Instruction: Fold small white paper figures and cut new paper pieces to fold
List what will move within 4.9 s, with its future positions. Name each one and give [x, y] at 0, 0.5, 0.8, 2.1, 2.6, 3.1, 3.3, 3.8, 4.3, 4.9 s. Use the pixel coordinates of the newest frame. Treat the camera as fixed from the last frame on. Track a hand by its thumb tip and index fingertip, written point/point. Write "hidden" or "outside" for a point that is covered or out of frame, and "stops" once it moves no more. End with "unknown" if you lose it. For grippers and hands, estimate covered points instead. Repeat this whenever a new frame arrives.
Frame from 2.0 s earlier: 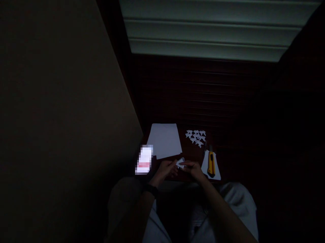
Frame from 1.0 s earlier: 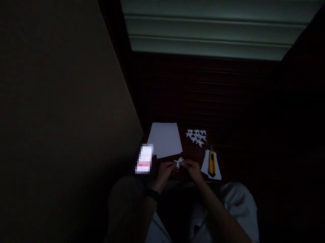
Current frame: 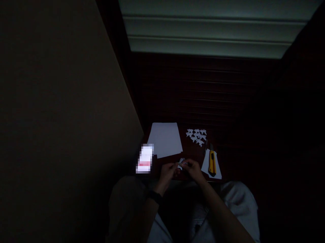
right hand: [182, 165]/[182, 165] [182, 166]/[180, 166] [183, 164]/[183, 165] [185, 162]/[188, 161] [184, 164]/[188, 158] [185, 162]/[186, 159] stops

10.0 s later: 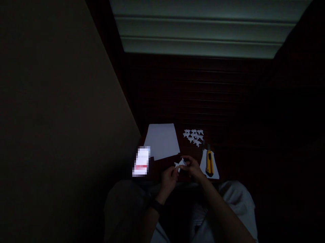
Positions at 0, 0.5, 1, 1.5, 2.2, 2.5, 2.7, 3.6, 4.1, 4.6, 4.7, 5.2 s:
right hand: [182, 166]/[182, 158] [187, 160]/[182, 159] [184, 162]/[181, 162] [183, 163]/[181, 167] [183, 167]/[182, 169] [183, 166]/[182, 169] [183, 164]/[182, 169] [182, 164]/[182, 167] [182, 166]/[183, 167] [182, 164]/[185, 167] [181, 164]/[184, 167] [180, 168]/[181, 165]

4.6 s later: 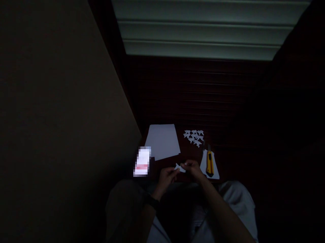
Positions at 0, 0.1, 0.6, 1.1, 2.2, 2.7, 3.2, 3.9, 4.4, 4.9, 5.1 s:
left hand: [178, 170]/[179, 174] [178, 170]/[179, 174] [177, 169]/[178, 173] [177, 168]/[178, 172] [176, 167]/[176, 159] [177, 166]/[176, 164] [178, 168]/[176, 165] [177, 167]/[174, 160] [177, 164]/[177, 162] stops
right hand: [183, 164]/[185, 167] [182, 164]/[184, 167] [180, 168]/[181, 165] [180, 168]/[181, 162] [184, 165]/[184, 164] [183, 166]/[183, 166] [183, 166]/[183, 166] [182, 164]/[181, 163] stops

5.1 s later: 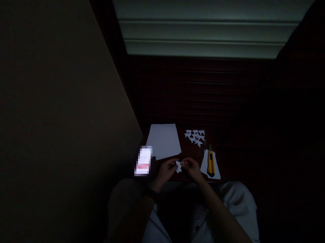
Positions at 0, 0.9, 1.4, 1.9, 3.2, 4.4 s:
left hand: [177, 166]/[179, 160] [178, 163]/[180, 167] [178, 164]/[179, 169] [177, 165]/[178, 162] [175, 163]/[176, 163] [174, 162]/[175, 164]
right hand: [183, 164]/[182, 162] [182, 165]/[182, 163] [181, 168]/[182, 163] [183, 166]/[180, 165] [178, 168]/[177, 169] [177, 164]/[177, 166]

